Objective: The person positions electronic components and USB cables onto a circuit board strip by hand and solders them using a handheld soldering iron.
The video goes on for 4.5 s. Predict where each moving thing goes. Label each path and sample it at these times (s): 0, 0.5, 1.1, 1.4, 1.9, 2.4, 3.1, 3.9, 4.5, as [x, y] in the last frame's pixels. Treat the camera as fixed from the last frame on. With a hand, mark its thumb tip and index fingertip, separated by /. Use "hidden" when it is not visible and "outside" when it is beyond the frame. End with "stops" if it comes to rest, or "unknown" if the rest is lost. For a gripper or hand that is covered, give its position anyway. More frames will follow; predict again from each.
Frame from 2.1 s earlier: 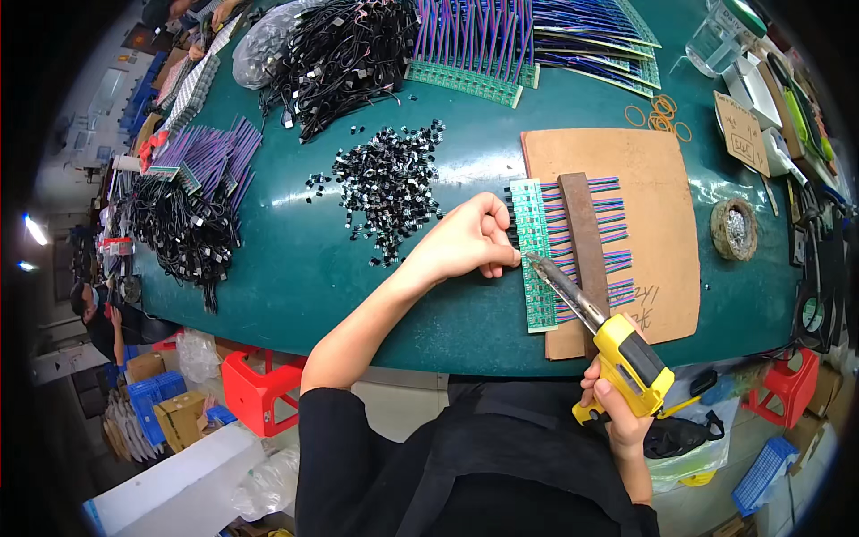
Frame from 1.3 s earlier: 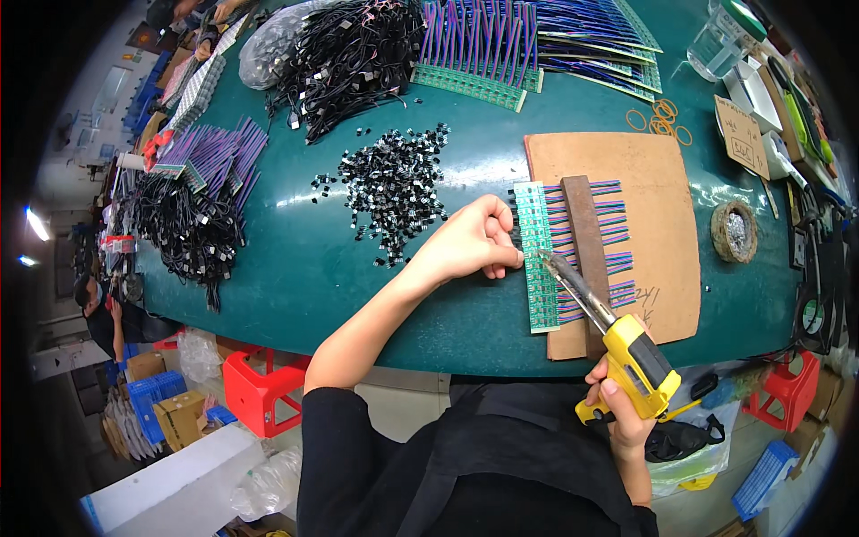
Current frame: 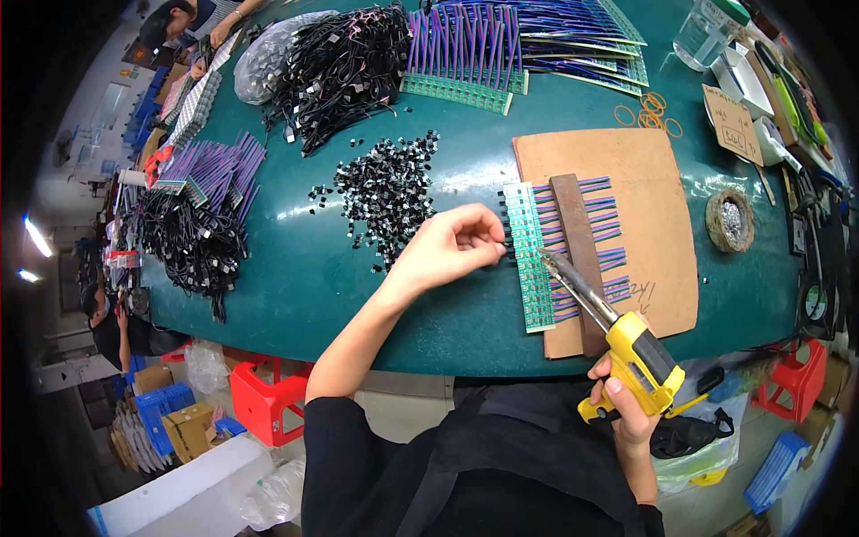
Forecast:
small black electronic component: [506, 246] [515, 265] [516, 267] [516, 267] [516, 266] hidden hidden hidden hidden
small black electronic component: hidden hidden hidden hidden hidden hidden [486, 270] [517, 278] [518, 277]
left hand: [496, 250]/[496, 242] [513, 267]/[501, 242] [511, 267]/[499, 244] [511, 268]/[499, 245] [512, 268]/[499, 247] [463, 265]/[460, 257] [485, 268]/[480, 265] [511, 274]/[503, 261] [512, 275]/[504, 262]
right hand: [612, 382]/[627, 322] [602, 384]/[621, 324] [599, 385]/[621, 327] [595, 389]/[616, 329] [599, 389]/[622, 330] [628, 383]/[636, 334] [615, 389]/[629, 332] [601, 394]/[617, 334] [602, 396]/[623, 334]

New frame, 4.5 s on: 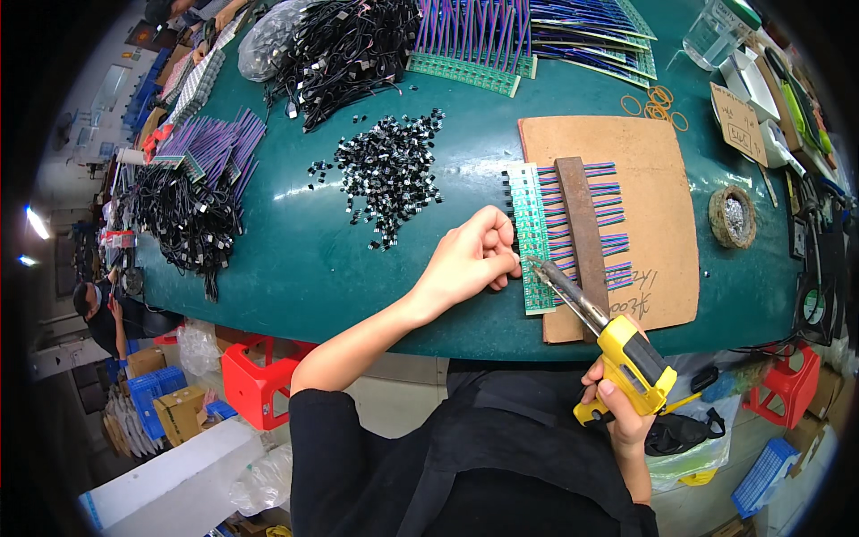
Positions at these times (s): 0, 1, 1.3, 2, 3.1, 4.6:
yellow soldering gun: [624, 349] [644, 338] [642, 341] [627, 353] [622, 360] [634, 360]
small black electronic component: hidden [375, 234] [378, 233] [519, 268] [520, 268] [516, 275]
left hand: [513, 256]/[505, 243] [376, 242]/[372, 236] [376, 237]/[373, 230] [514, 264]/[502, 241] [516, 265]/[504, 242] [509, 271]/[503, 253]
right hand: [601, 383]/[623, 322] [622, 373]/[640, 314] [619, 375]/[640, 314] [606, 388]/[626, 327] [601, 395]/[623, 333] [616, 393]/[633, 331]

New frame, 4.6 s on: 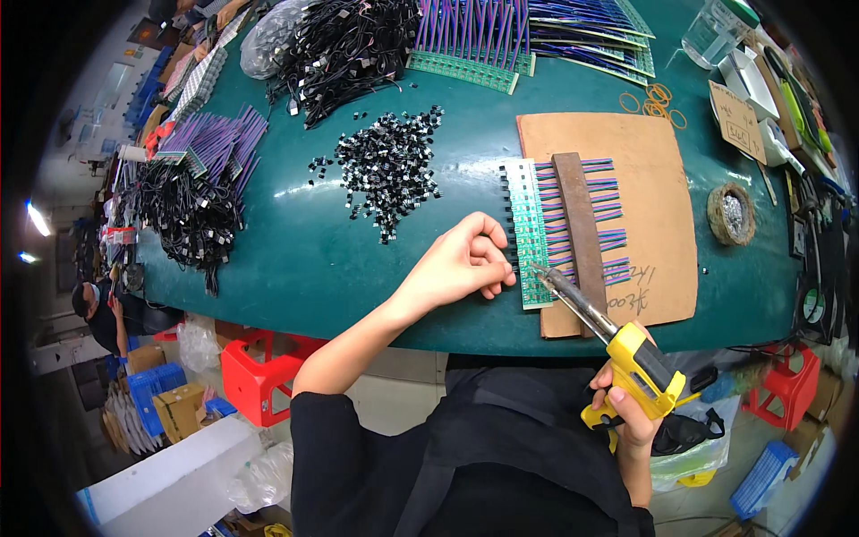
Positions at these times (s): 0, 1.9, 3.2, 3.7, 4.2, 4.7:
yellow soldering gun: [632, 356] [642, 354] [628, 364] [625, 367] stops
small black electronic component: hidden [500, 263] [519, 286] stops
left hand: [507, 266]/[501, 248] [499, 273]/[490, 261] [515, 283]/[505, 264] stops
right hand: [614, 390]/[631, 327] [622, 388]/[636, 332] [612, 398]/[626, 337] [609, 401]/[626, 339] stops

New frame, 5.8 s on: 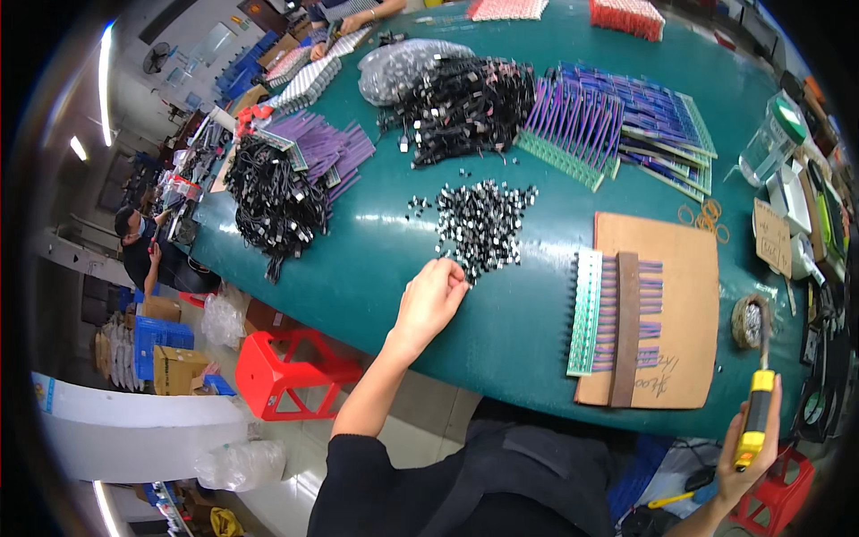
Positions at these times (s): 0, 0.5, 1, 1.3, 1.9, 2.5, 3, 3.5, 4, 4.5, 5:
yellow soldering gun: [760, 400] [709, 419] [666, 433] [652, 442] [638, 444] [639, 450] [672, 443] [789, 355] [762, 301] [708, 292] [664, 283]
black USB cable: hidden hidden hidden hidden hidden hidden hidden hidden [486, 135] [576, 265] [564, 283]
small black electronic component: hidden [456, 265] [552, 344] [563, 366] [563, 366] [562, 366] [562, 365] hidden hidden hidden hidden
left hand: [463, 284]/[456, 278] [454, 271]/[449, 268] [550, 344]/[552, 338] [558, 363]/[558, 352] [556, 361]/[558, 350] [558, 362]/[557, 351] [557, 363]/[557, 352] [540, 224]/[538, 217] [483, 136]/[481, 133] [596, 217]/[595, 221] [628, 305]/[624, 304]
right hand: [752, 420]/[778, 384] [685, 441]/[719, 397] [649, 462]/[665, 408] [634, 470]/[651, 419] [620, 470]/[641, 421] [618, 476]/[642, 423] [649, 468]/[677, 414] [773, 386]/[778, 341] [744, 329]/[748, 289] [676, 314]/[712, 271] [637, 309]/[676, 259]

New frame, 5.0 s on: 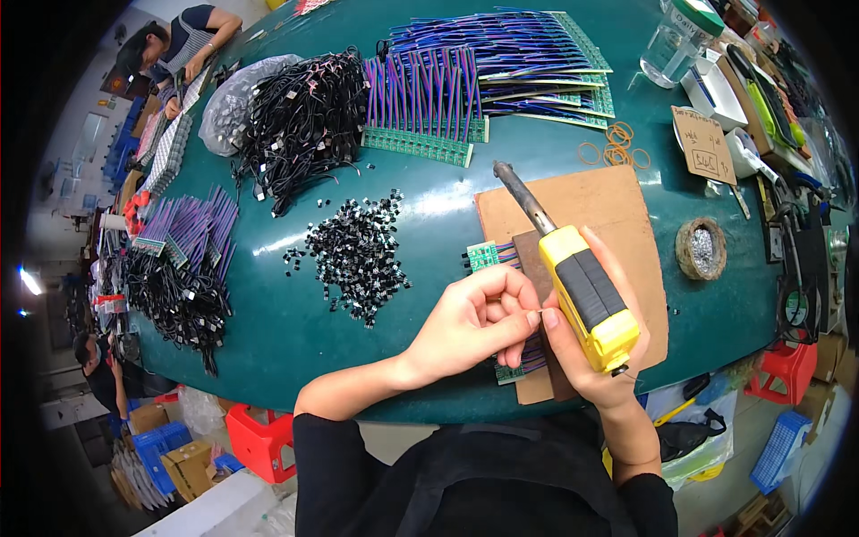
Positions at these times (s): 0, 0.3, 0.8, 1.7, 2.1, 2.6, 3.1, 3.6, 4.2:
yellow soldering gun: [574, 275] [557, 286] [602, 329] [596, 335] [600, 340] [599, 341] [598, 342] [596, 347] [579, 348]
left hand: [535, 315]/[531, 312] [515, 305]/[512, 302] [474, 251]/[466, 249] [481, 253]/[468, 252] [483, 256]/[475, 247] [480, 257]/[479, 249] [472, 257]/[481, 247] [463, 265]/[475, 256] [466, 272]/[479, 258]
right hand: [547, 316]/[584, 239] [545, 320]/[576, 240] [581, 363]/[589, 314] [566, 367]/[597, 305] [574, 372]/[588, 319] unknown

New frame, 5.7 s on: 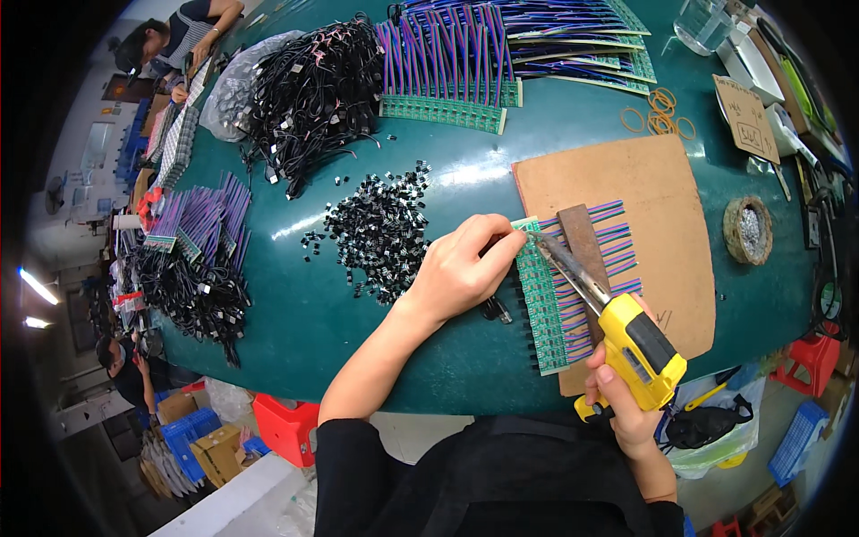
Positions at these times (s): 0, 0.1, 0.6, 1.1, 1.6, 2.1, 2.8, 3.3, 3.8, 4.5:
yellow soldering gun: [629, 334] [644, 336] [724, 320] [723, 325] [712, 334] [683, 322] [654, 327] [660, 327] [633, 334] [643, 333]
black USB cable: [493, 307] [491, 307] [488, 309] [481, 286] [481, 286] [481, 286] [481, 286] [481, 286] hidden hidden
black USB cable: hidden hidden hidden hidden [331, 117] [577, 318] [593, 358] [559, 339] [499, 300] [504, 303]
left hand: [504, 245]/[519, 233] [503, 246]/[518, 234] [506, 245]/[519, 233] [434, 185]/[433, 174] [333, 106]/[328, 106] [589, 312]/[585, 312] [600, 358]/[598, 353] [564, 322]/[563, 318] [518, 238]/[509, 231] [519, 238]/[509, 231]
right hand: [602, 369]/[629, 299] [616, 370]/[641, 304] [712, 349]/[745, 300] [708, 360]/[710, 309] [690, 374]/[691, 325] [639, 365]/[689, 282] [615, 363]/[662, 287] [626, 375]/[668, 290] [606, 368]/[630, 305] [615, 368]/[638, 303]

